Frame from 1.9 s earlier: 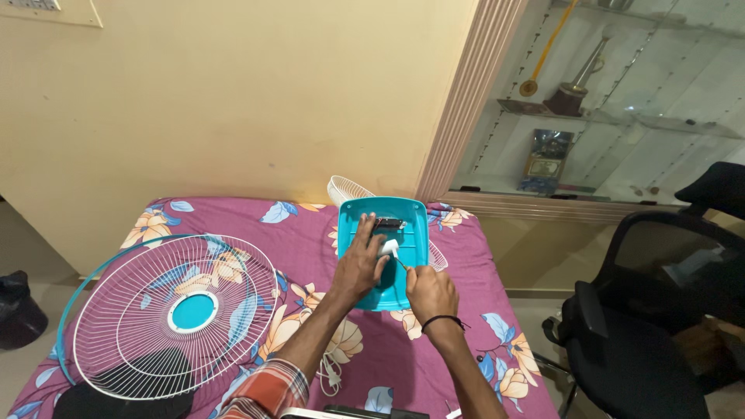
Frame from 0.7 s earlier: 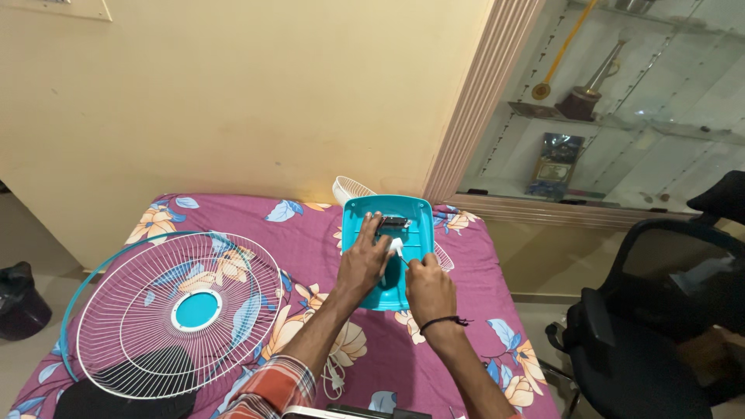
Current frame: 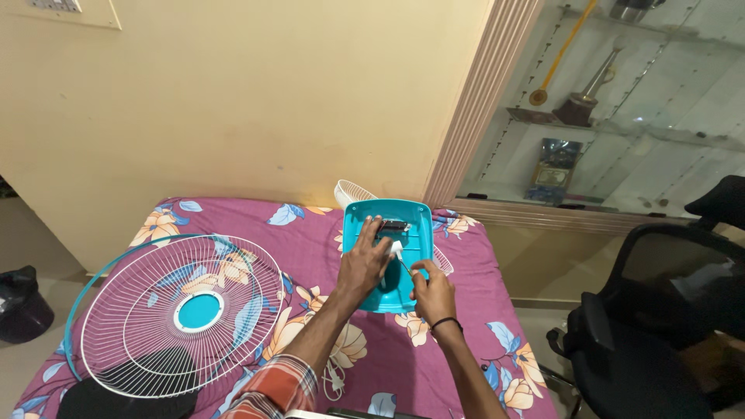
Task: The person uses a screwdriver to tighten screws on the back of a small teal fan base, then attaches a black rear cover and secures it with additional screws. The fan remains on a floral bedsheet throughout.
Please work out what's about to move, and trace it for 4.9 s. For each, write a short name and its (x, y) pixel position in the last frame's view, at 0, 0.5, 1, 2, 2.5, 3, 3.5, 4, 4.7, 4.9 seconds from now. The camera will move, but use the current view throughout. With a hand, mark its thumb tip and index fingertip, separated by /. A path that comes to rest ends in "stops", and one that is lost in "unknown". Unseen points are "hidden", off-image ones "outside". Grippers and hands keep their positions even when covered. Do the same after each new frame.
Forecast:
left hand: (391, 254)/(387, 246) (391, 254)/(386, 245) (392, 254)/(387, 246) (368, 245)/(340, 234) (384, 257)/(373, 246) (389, 260)/(359, 246) stops
right hand: (415, 272)/(410, 270) (416, 284)/(415, 272) (413, 284)/(412, 271) (412, 279)/(412, 277) (419, 279)/(416, 278) (426, 284)/(416, 284) (422, 289)/(424, 274) (418, 289)/(418, 275) (418, 288)/(418, 274) (419, 283)/(419, 281)

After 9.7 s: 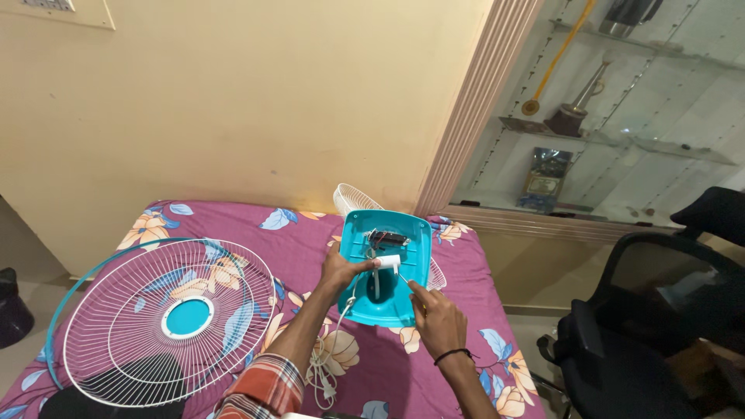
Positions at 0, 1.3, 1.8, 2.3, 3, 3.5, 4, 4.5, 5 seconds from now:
yellow-handled screwdriver: (412, 287) (415, 295) (418, 308) (428, 303) (414, 297) (411, 295) (408, 289) (414, 292) (410, 304)
table fan with teal base: (384, 268) (390, 277) (398, 281) (393, 277) stops
left hand: (379, 264)/(352, 247) (384, 276)/(371, 255) (392, 281)/(375, 262) (384, 276)/(372, 266) stops
right hand: (411, 299)/(411, 284) (421, 297)/(411, 295) (425, 305)/(413, 303) (420, 304)/(424, 295) (413, 304)/(412, 291) (412, 303)/(410, 290) (408, 290)/(412, 291) (422, 289)/(412, 296) (420, 302)/(408, 304)

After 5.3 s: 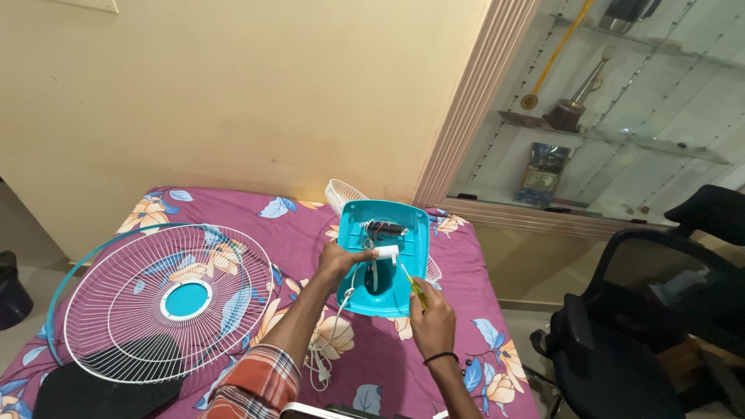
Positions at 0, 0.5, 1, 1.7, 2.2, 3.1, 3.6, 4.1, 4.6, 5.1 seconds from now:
yellow-handled screwdriver: (416, 286) (409, 283) (405, 280) (404, 277) (403, 275) (403, 274) (413, 288) (408, 282) (400, 278) (402, 278)
left hand: (376, 256)/(361, 247) (374, 253)/(358, 249) (373, 252)/(359, 244) (373, 253)/(358, 246) (374, 255)/(359, 252) (374, 254)/(362, 248) (366, 249)/(353, 232) (370, 251)/(356, 248) stops
right hand: (414, 293)/(416, 278) (410, 295)/(409, 275) (407, 295)/(408, 276) (409, 292)/(406, 273) (407, 283)/(405, 278) (409, 273)/(398, 282) (417, 294)/(409, 290) (407, 286)/(412, 280) stops

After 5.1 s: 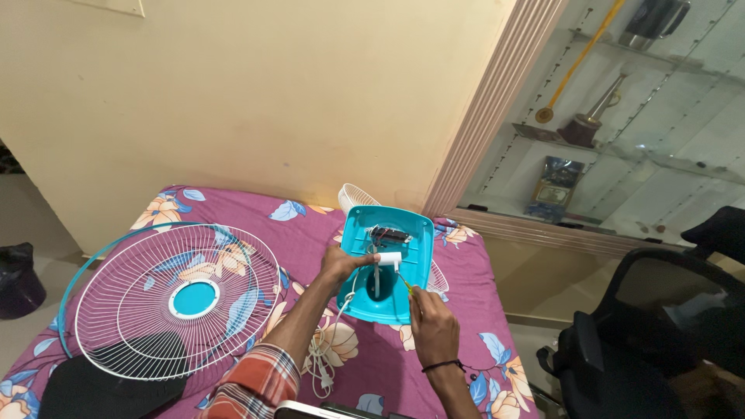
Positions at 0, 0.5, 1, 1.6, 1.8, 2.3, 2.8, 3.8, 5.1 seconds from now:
yellow-handled screwdriver: (410, 290) (410, 289) (407, 287) (416, 296) (426, 299) (417, 291) (414, 289) (414, 289) (418, 303)
left hand: (379, 261)/(363, 256) (378, 261)/(365, 256) (380, 264)/(368, 256) (381, 266)/(367, 256) (382, 266)/(366, 261) (381, 263)/(367, 261) (381, 264)/(365, 259) (385, 264)/(374, 256) (390, 273)/(352, 225)
right hand: (411, 299)/(415, 289) (410, 296)/(415, 287) (405, 285)/(416, 293) (425, 296)/(419, 305) (425, 299)/(429, 291) (418, 304)/(416, 288) (417, 303)/(415, 287) (423, 289)/(413, 299) (419, 311)/(422, 299)

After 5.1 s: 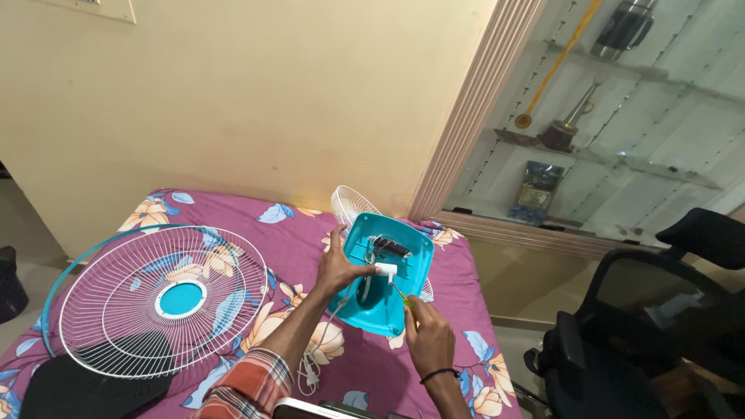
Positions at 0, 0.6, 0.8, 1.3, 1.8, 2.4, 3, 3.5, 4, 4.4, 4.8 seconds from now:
left hand: (379, 272)/(342, 225) (376, 269)/(342, 232) (375, 268)/(341, 232) (377, 270)/(353, 247) (377, 269)/(358, 248) (377, 268)/(352, 252) (375, 268)/(351, 250) (375, 268)/(354, 253) (375, 272)/(358, 258) (375, 271)/(357, 257) (372, 267)/(345, 249)
right hand: (407, 308)/(410, 297) (404, 309)/(406, 295) (404, 307)/(406, 293) (398, 289)/(405, 295) (415, 286)/(414, 295) (413, 298)/(412, 295) (408, 306)/(411, 292) (406, 306)/(410, 292) (401, 294)/(409, 301) (407, 291)/(407, 301) (414, 300)/(404, 305)

